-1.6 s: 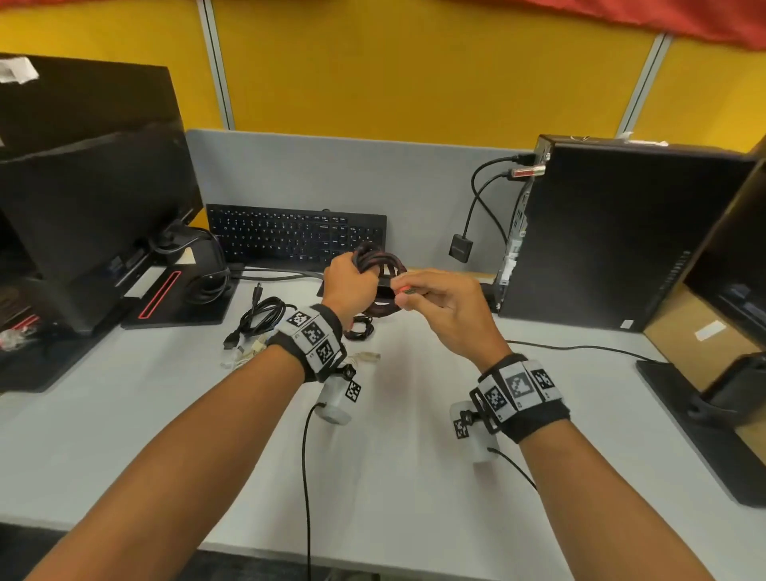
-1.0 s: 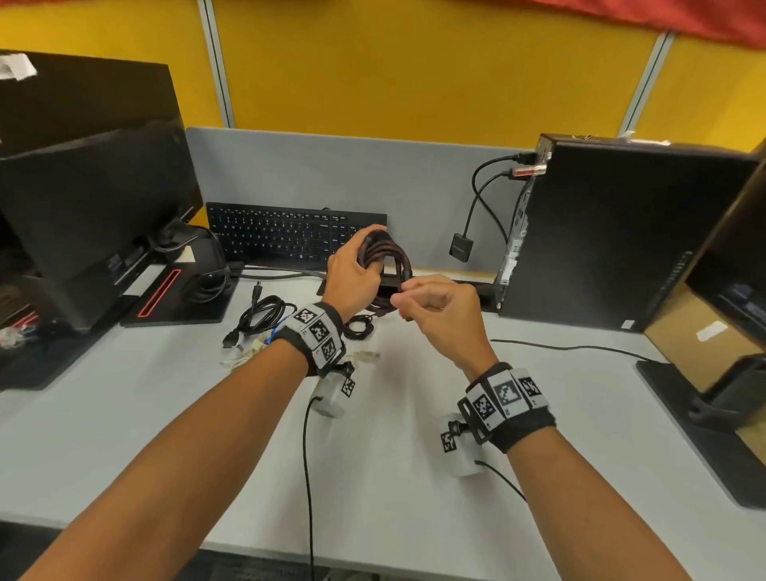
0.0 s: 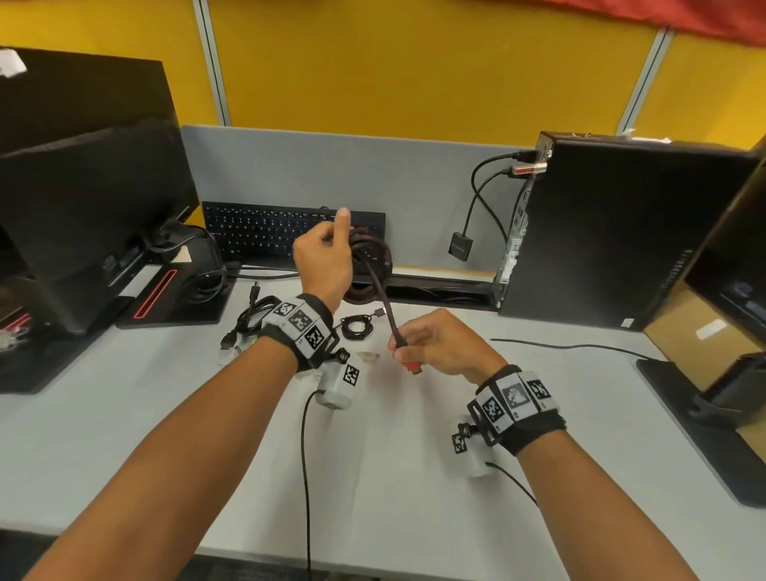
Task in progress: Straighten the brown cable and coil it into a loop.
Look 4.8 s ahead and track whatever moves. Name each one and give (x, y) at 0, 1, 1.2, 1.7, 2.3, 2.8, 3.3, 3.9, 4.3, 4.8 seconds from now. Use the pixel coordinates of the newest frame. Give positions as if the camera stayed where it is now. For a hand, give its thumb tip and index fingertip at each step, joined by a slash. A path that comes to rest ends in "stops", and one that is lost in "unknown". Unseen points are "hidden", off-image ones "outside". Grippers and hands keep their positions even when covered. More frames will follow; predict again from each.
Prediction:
brown braided cable with red plugs: (367, 266) (398, 282) (408, 285) (393, 298) (387, 297) (378, 300) (383, 304) (386, 335) (372, 323) (367, 301)
left hand: (339, 209)/(352, 243) (374, 275)/(391, 286) (389, 275)/(397, 284) (406, 308)/(406, 304) (398, 320)/(403, 300) (383, 325)/(390, 298) (382, 320)/(390, 294) (378, 322)/(391, 297) (360, 304)/(364, 301) (353, 290)/(353, 292)
right hand: (395, 354)/(392, 351) (410, 295)/(409, 279) (429, 296)/(420, 278) (413, 290)/(403, 301) (406, 287)/(400, 277) (396, 300)/(391, 272) (400, 306)/(383, 276) (381, 311)/(379, 322) (390, 322)/(380, 300) (395, 281)/(388, 277)

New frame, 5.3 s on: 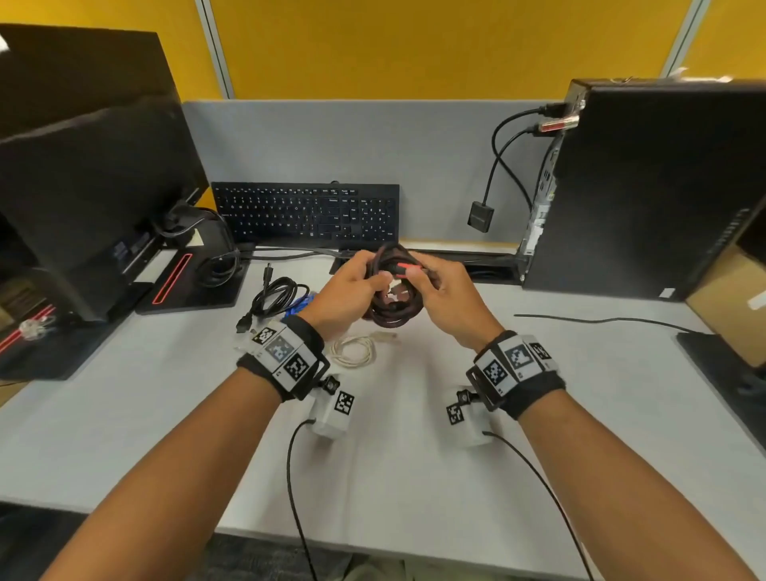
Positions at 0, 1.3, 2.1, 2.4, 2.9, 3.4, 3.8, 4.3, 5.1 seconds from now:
brown braided cable with red plugs: (395, 287) (412, 299) (417, 316) (413, 322) (416, 345) (430, 356) (438, 356) (432, 289) (418, 300)
black zip tie: (608, 320) (608, 320) (608, 320) (608, 320) (608, 320) (608, 320) (608, 320) (493, 228) (523, 282)
left hand: (387, 273)/(391, 264) (407, 306)/(408, 239) (414, 297)/(414, 267) (390, 289)/(409, 270) (407, 317)/(413, 308) (382, 354)/(383, 350) (418, 391)/(422, 361) (430, 268)/(422, 288) (407, 296)/(421, 293)
right hand: (411, 267)/(397, 258) (405, 265)/(398, 255) (415, 284)/(412, 278) (419, 291)/(421, 281) (416, 317)/(420, 306) (519, 307)/(513, 314) (541, 307)/(541, 290) (491, 238)/(487, 243) (425, 292)/(433, 301)

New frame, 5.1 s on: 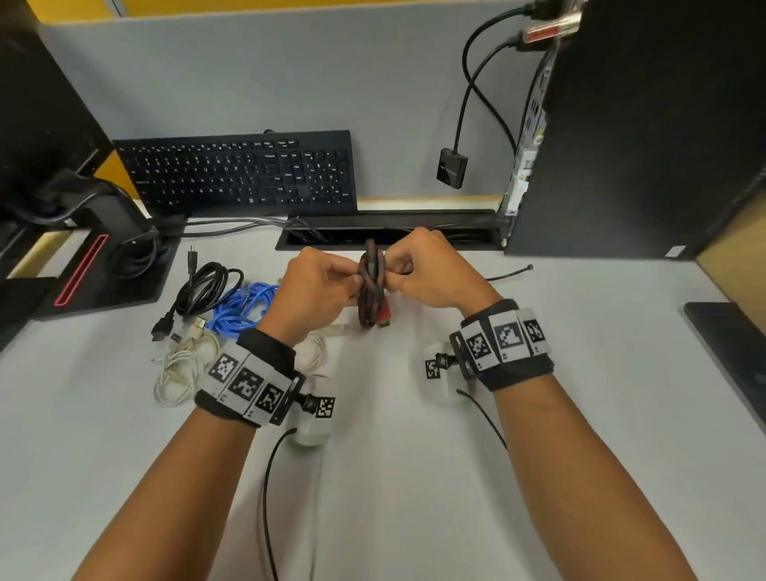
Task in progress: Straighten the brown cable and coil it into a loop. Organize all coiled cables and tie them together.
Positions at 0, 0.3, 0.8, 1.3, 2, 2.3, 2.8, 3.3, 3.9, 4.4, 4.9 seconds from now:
brown braided cable with red plugs: (372, 286) (354, 310) (380, 321) (396, 339) (391, 336) (393, 333) (392, 328) (383, 312) (379, 311) (397, 314) (406, 312)
black zip tie: (494, 278) (388, 300) (322, 384) (311, 359) (248, 327) (268, 321) (285, 304) (307, 306) (310, 271) (303, 250) (317, 230)
small white coiled cable: (311, 352) (311, 352) (311, 352) (311, 352) (283, 334) (274, 293) (291, 285) (334, 259) (354, 303) (376, 303) (385, 299)
small thin black coiled USB cable: (320, 294) (320, 294) (320, 294) (320, 294) (320, 294) (320, 294) (320, 294) (320, 294) (320, 294) (328, 298) (310, 227)
left hand: (358, 283)/(375, 279) (302, 294)/(323, 296) (296, 236)/(310, 228) (270, 250)/(276, 244) (273, 308)/(266, 330) (255, 268)/(259, 288) (286, 269)/(286, 281) (305, 223)/(308, 220) (302, 246)/(308, 232) (322, 326)/(313, 299) (294, 210)/(303, 222)
right hand: (380, 276)/(391, 287) (420, 275)/(429, 282) (423, 226)/(427, 239) (346, 247)/(346, 278) (329, 263)/(333, 288) (316, 275)/(325, 297) (317, 268)/(325, 289) (342, 237)/(347, 262) (343, 231)/(346, 257) (345, 238)/(354, 267) (360, 235)/(365, 263)

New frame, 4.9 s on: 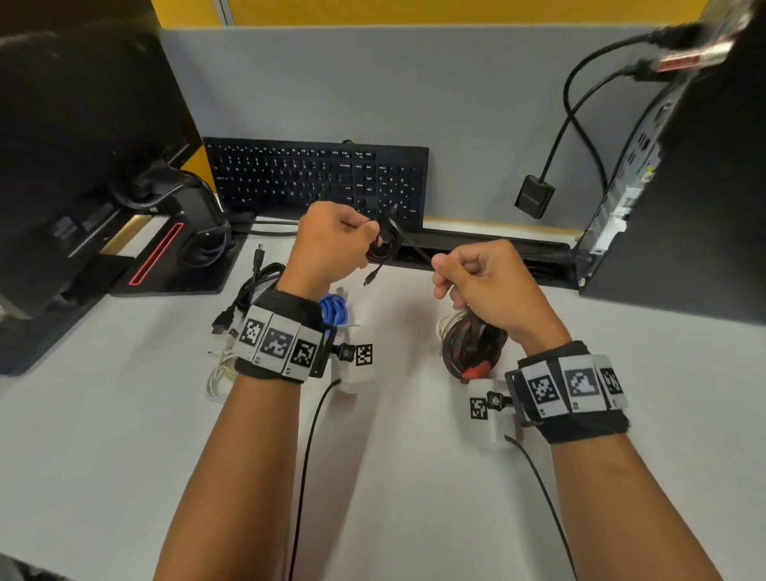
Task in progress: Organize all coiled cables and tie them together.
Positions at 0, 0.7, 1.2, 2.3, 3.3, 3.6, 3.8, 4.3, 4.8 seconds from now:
brown braided cable with red plugs: (473, 345) (459, 342) (423, 333) (453, 357) (450, 358) (435, 342) (414, 328) (427, 356) (436, 359)
black zip tie: (420, 253) (431, 290) (434, 281) (385, 282) (420, 316) (370, 273) (386, 264) (376, 257) (385, 257)
small white coiled cable: (449, 326) (422, 329) (398, 323) hidden (432, 377) (406, 357) (388, 343) (402, 373) (405, 374)
small thin black coiled USB cable: (384, 242) (401, 262) (394, 305) (420, 349) (417, 360) (397, 351) (378, 325) (390, 357) (397, 363)
blue coiled network cable: (334, 310) (334, 310) (334, 310) (329, 280) (382, 309) (381, 318) (364, 304) (370, 336) (380, 335)
thick black coiled cable: (255, 287) (255, 287) (255, 287) (255, 287) (255, 287) (255, 287) (255, 287) (255, 287) (301, 281)
left hand: (370, 223)/(377, 236) (397, 228)/(408, 221) (401, 224)/(414, 217) (322, 258)/(325, 266) (372, 265)/(378, 266) (349, 234)/(324, 200) (376, 222)/(372, 216) (342, 269)/(326, 264) (307, 295)/(282, 295)
right hand: (435, 256)/(435, 286) (422, 252)/(423, 281) (414, 244)/(405, 268) (397, 278)/(408, 310) (393, 278)/(395, 306) (409, 259)/(415, 290) (408, 242)/(406, 269) (384, 259)/(383, 282) (390, 257)/(392, 290)

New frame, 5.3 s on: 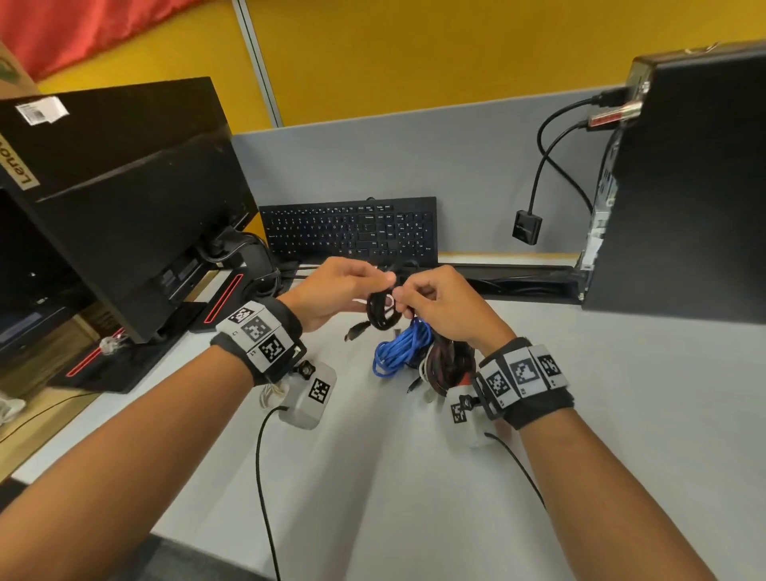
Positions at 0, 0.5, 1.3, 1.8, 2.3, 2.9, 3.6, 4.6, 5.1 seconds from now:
brown braided cable with red plugs: (449, 364) (451, 363) (412, 361) (420, 368) (422, 365) (444, 366) (448, 363) (484, 320) (501, 325)
black zip tie: hidden hidden (388, 281) (374, 283) (378, 282) hidden hidden (439, 279) (467, 260)
small white coiled cable: (425, 374) (426, 374) (384, 368) (394, 384) (396, 382) (420, 380) (427, 375) (464, 339) (489, 334)
small thin black coiled USB cable: (416, 371) (416, 372) (396, 374) (383, 375) (385, 375) hidden hidden hidden hidden
blue coiled network cable: (401, 350) (400, 351) (367, 342) (367, 350) (371, 350) (391, 369) (395, 368) (440, 325) (464, 330)
thick black coiled cable: (384, 304) (388, 310) (366, 321) (359, 347) (368, 346) (385, 347) (393, 341) (420, 299) (442, 308)
larger off-white coiled cable: (274, 393) (274, 393) (279, 388) (282, 384) (293, 372) (380, 279) (388, 302) (414, 299) (440, 297)
left hand: (391, 277)/(392, 289) (371, 279)/(379, 272) (382, 264)/(378, 261) (307, 399)/(282, 388) (315, 349)/(304, 342) (383, 265)/(372, 254) (387, 285)/(398, 263) (406, 247)/(402, 246) (457, 263)/(457, 256)
right hand: (395, 289)/(398, 312) (400, 288)/(406, 310) (383, 285)/(377, 295) (375, 289)/(375, 304) (380, 287)/(379, 304) (387, 291)/(392, 314) (397, 290)/(400, 312) (469, 236)/(454, 259) (477, 259)/(467, 260)

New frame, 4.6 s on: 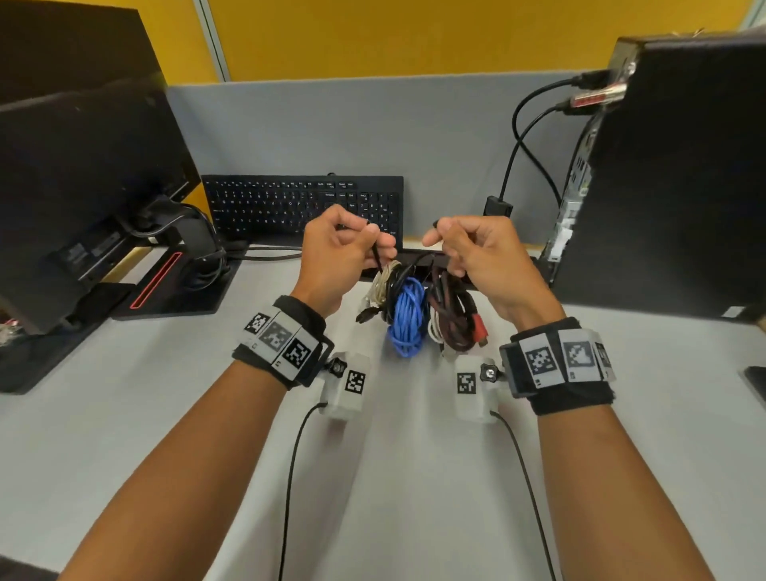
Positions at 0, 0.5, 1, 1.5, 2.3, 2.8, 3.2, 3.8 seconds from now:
brown braided cable with red plugs: (454, 311) (471, 317) (462, 313) (461, 313) (460, 316) (459, 316) (457, 317) (450, 317)
black zip tie: (407, 266) (438, 246) (436, 267) (446, 254) (446, 259) (445, 259) (439, 261) (427, 258)
small white coiled cable: (432, 332) (458, 326) (450, 328) (446, 330) (446, 331) (445, 333) (442, 334) (438, 333)
blue coiled network cable: (407, 316) (431, 322) (424, 318) (422, 324) stops
thick black coiled cable: (394, 291) (420, 300) (411, 299) (407, 304) (407, 306) (405, 305) stops
larger off-white coiled cable: (381, 287) (409, 286) (399, 287) (395, 290) (395, 292) (392, 292) (386, 298) (383, 296)
left hand: (372, 228)/(368, 228) (427, 248)/(427, 241) (417, 249)/(419, 236) (425, 250)/(428, 233) (426, 255)/(429, 244) (425, 256)/(425, 245) (423, 264)/(418, 246) (416, 263)/(418, 239)
right hand: (442, 219)/(424, 244) (449, 245)/(437, 246) (453, 241)/(446, 242) (447, 237)/(439, 235) (445, 243)/(437, 237) (443, 245)/(434, 238) (439, 248)/(427, 244) (434, 251)/(425, 241)

